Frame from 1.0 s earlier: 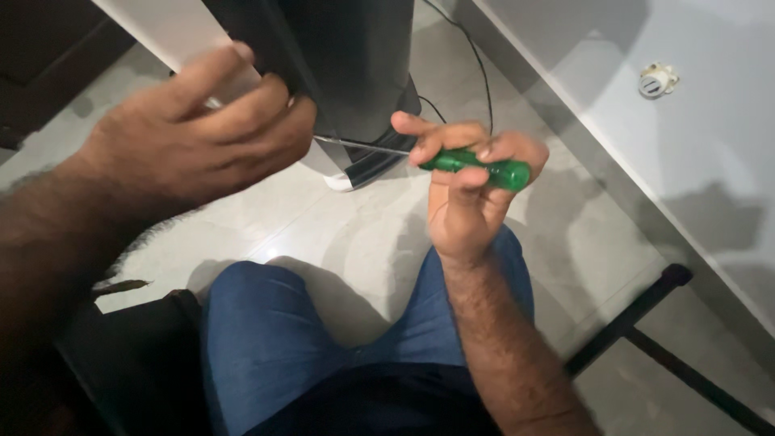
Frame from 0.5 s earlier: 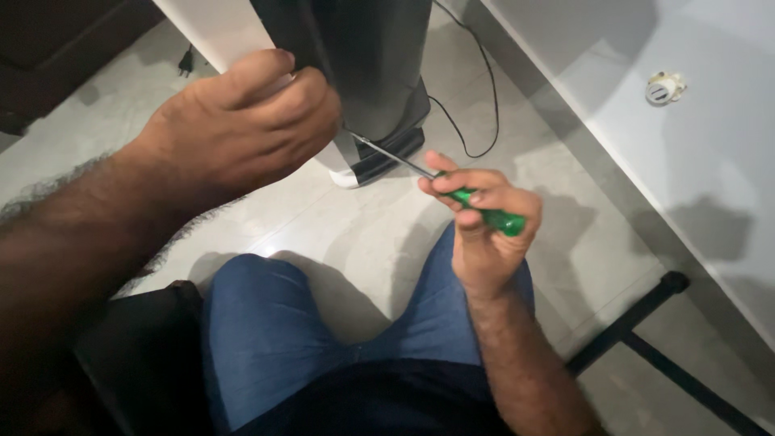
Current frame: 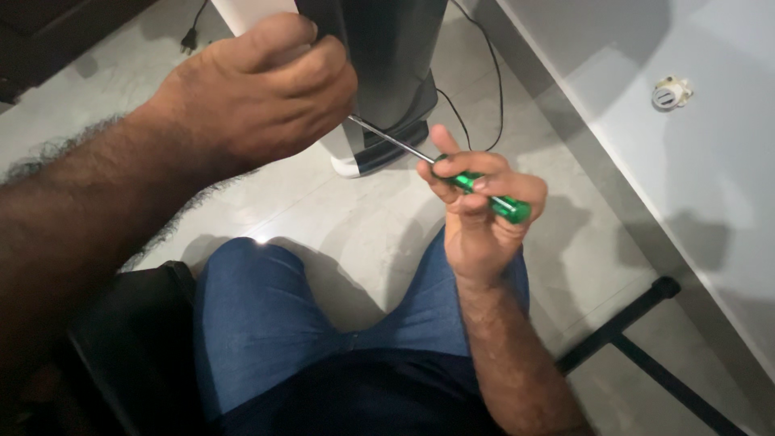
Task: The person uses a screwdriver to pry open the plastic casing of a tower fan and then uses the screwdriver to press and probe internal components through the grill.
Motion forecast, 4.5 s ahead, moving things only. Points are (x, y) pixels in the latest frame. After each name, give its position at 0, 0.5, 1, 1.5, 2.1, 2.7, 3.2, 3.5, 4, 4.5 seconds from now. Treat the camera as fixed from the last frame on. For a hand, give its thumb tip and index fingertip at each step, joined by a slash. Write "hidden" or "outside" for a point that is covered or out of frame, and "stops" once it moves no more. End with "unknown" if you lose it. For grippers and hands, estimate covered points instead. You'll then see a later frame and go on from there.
green-handled screwdriver: (451, 174) (440, 128) (470, 80) (482, 93) (455, 115) (427, 184) (396, 219) (404, 219) (458, 184) (438, 201)
black and white tower fan: (354, 58) (366, 69) (377, 69) (368, 65) (367, 67) (358, 69) (362, 64) (361, 65) (361, 73) (364, 80)
left hand: (313, 73)/(331, 71) (331, 65)/(328, 67) (347, 85)/(373, 74) (348, 81)/(375, 69) (341, 75)/(371, 72) (334, 84)/(365, 75) (339, 125)/(356, 108) (332, 117)/(354, 97) (338, 116)/(345, 100) (343, 117)/(354, 97)
right hand: (470, 194)/(483, 179) (444, 132)/(464, 112) (523, 55)/(517, 46) (543, 83)/(526, 76) (502, 112)/(490, 108) (434, 199)/(453, 176) (369, 246)/(397, 220) (389, 224)/(404, 211) (470, 204)/(478, 186) (444, 228)/(454, 214)

